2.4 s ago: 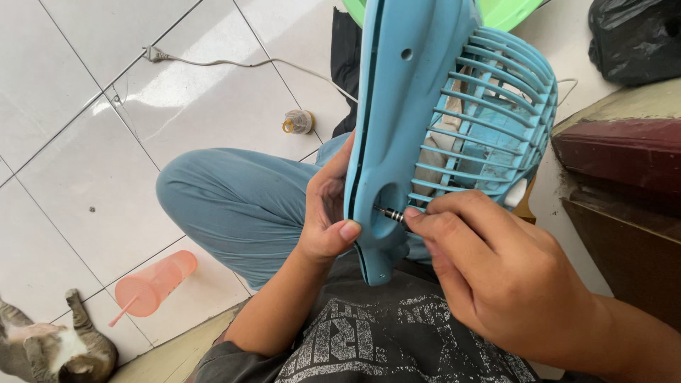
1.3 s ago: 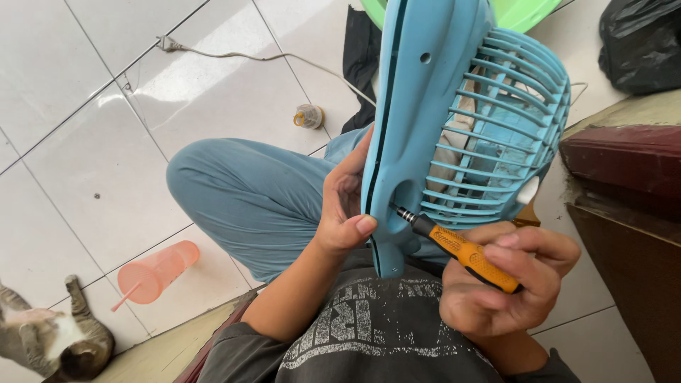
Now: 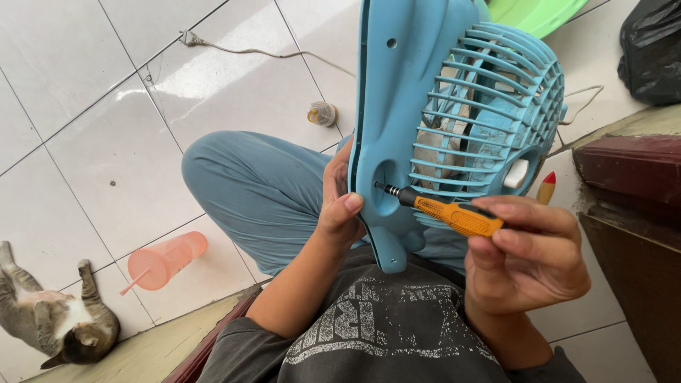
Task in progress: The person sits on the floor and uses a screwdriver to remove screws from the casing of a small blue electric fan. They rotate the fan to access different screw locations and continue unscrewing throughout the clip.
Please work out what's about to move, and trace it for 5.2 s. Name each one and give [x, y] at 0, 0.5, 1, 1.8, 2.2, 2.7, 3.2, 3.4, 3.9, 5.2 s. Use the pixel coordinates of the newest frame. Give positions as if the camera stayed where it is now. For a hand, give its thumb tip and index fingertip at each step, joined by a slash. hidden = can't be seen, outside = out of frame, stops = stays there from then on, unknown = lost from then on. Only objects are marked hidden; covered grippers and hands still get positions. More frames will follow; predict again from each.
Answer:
right hand: [476, 241]/[511, 226] [475, 243]/[508, 222] [463, 245]/[500, 224] [479, 231]/[499, 221] [473, 225]/[503, 201] [461, 231]/[506, 207] [454, 228]/[487, 211] [464, 226]/[492, 210] [472, 232]/[495, 214] [479, 242]/[504, 225]

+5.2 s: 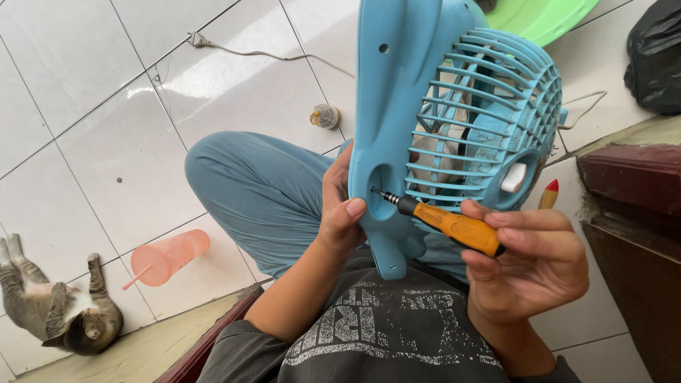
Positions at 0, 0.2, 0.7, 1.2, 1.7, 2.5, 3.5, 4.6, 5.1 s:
small blue electric fan: [445, 128] [440, 125] [439, 125] [439, 125] [441, 125] [447, 128] [476, 121] [435, 117] [420, 109]
left hand: [359, 200]/[391, 136] [352, 198]/[387, 138] [351, 199]/[388, 136] [352, 198]/[387, 134] [356, 198]/[389, 134] [361, 199]/[395, 133] [390, 211]/[406, 113] [327, 150]/[369, 106] [313, 137]/[349, 83]
right hand: [476, 246]/[502, 230] [477, 250]/[489, 234] [490, 242]/[508, 219] [463, 260]/[499, 227] [451, 260]/[507, 236] [472, 231]/[507, 221] [450, 229]/[481, 169] [404, 191]/[426, 139] [386, 170]/[410, 112]

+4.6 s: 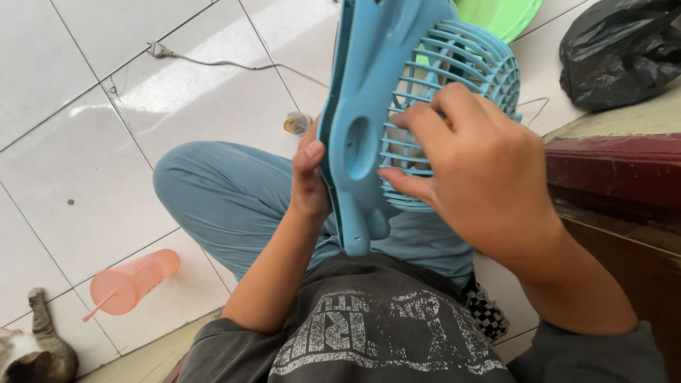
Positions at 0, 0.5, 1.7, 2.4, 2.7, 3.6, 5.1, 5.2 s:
small blue electric fan: [413, 112] [399, 104] [469, 96] [451, 144] [420, 186] [430, 197] [431, 200] [436, 197]
orange and black screwdriver: hidden hidden hidden [568, 148] [521, 157] [498, 217] [560, 215] [557, 222]
left hand: [313, 147]/[348, 107] [298, 135]/[328, 86] [401, 177]/[398, 102] [390, 139]/[422, 75] [362, 114]/[413, 130] [414, 198]/[420, 127] [407, 196]/[416, 128] [399, 195]/[414, 126]
right hand: [389, 180]/[408, 129] [372, 161]/[393, 105] [455, 176]/[525, 115] [470, 192]/[549, 126] [441, 205]/[508, 145] [443, 249]/[470, 199] [546, 223]/[555, 205] [566, 247]/[591, 219]

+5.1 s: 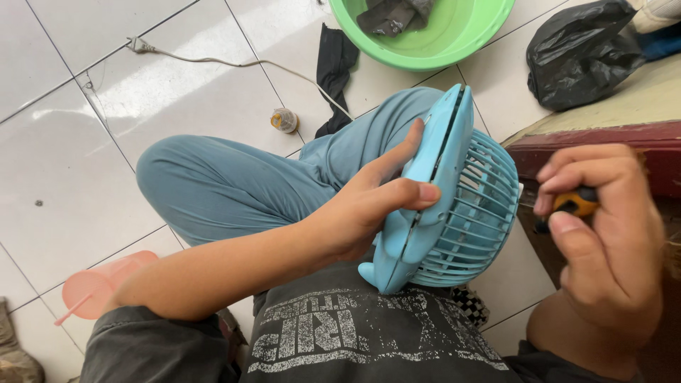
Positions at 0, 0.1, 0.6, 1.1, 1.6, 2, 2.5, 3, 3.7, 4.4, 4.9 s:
small blue electric fan: [445, 197] [449, 194] [462, 185] [462, 178] [477, 188] [476, 193] [477, 201] [482, 198] [484, 199] [475, 198] [441, 181]
orange and black screwdriver: [567, 204] [562, 212] [499, 246] [467, 243] [510, 250] [541, 242] [550, 246] [548, 240] [552, 243] [557, 238] [449, 236]
left hand: [429, 191]/[423, 132] [421, 190]/[421, 129] [405, 192]/[424, 131] [399, 191]/[423, 128] [444, 186]/[457, 115] [481, 183]/[484, 126] [500, 188]/[501, 148] [504, 188]/[502, 147] [493, 181]/[499, 149] [478, 173]/[493, 147] [382, 161]/[414, 136]
right hand: [556, 212]/[561, 196] [572, 235]/[593, 207] [516, 275]/[570, 262] [485, 298]/[521, 274] [532, 292]/[558, 251] [551, 253]/[532, 218] [535, 254]/[520, 223] [544, 244]/[532, 216] [520, 258]/[527, 225] [517, 230]/[519, 224] [441, 255]/[427, 208]

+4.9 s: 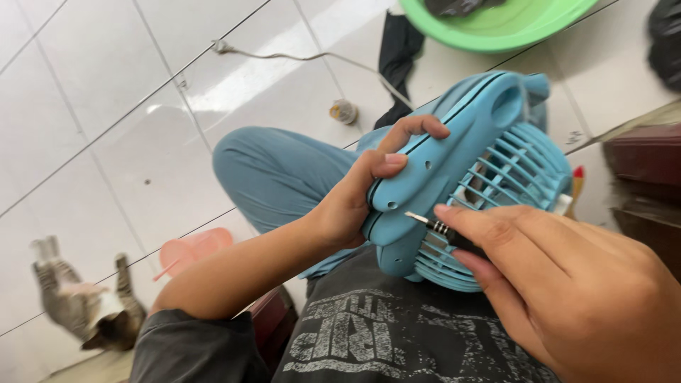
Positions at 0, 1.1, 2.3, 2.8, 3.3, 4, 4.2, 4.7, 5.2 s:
small blue electric fan: [468, 181] [451, 151] [470, 171] [519, 194] [517, 196] [524, 197] stops
orange and black screwdriver: [468, 243] [397, 203] [433, 209] [590, 260] [592, 256] [608, 262] [617, 265] [579, 240] [590, 250]
left hand: [402, 158]/[443, 132] [373, 140]/[417, 117] [413, 148]/[447, 121] [505, 185]/[525, 152] [508, 177]/[530, 148] [519, 183]/[541, 152] [527, 181]/[546, 151] [522, 175]/[545, 147] [526, 172]/[545, 145]
right hand: [458, 261]/[444, 211] [401, 239]/[405, 194] [441, 243]/[441, 210] [553, 268]/[544, 237] [551, 255]/[550, 237] [557, 249]/[551, 229] [562, 260]/[570, 237] [589, 239]/[566, 223] [565, 246]/[576, 246]

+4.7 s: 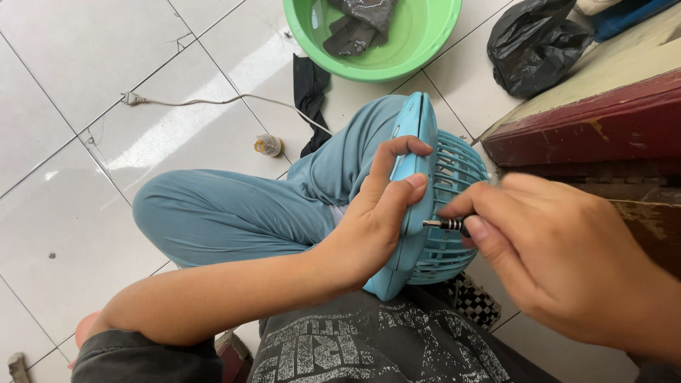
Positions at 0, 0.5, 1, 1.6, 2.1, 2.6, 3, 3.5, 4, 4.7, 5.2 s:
small blue electric fan: [424, 198] [425, 197] [428, 199] [424, 200] [412, 199] [397, 198] [388, 199] [374, 191] [371, 189] [364, 174] [374, 171]
orange and black screwdriver: [468, 226] [470, 230] [499, 236] [481, 229] [445, 226] [410, 239] [387, 259] [451, 208] [449, 199] [431, 192] [466, 159]
left hand: [416, 181]/[429, 156] [419, 178]/[429, 155] [421, 183]/[435, 156] [418, 169]/[433, 146] [403, 171]/[406, 126] [380, 185]/[397, 125] [349, 196]/[375, 134] [307, 161]/[347, 112] [285, 136]/[334, 112] [277, 209]/[314, 195] [285, 203]/[325, 192]
right hand: [474, 222]/[458, 214] [455, 231]/[460, 229] [487, 249]/[456, 219] [462, 233]/[463, 223] [403, 284]/[415, 177] [374, 263]/[396, 189] [351, 269]/[362, 199] [411, 244]/[427, 153] [400, 216]/[439, 156] [373, 201]/[418, 143] [401, 167]/[440, 111]

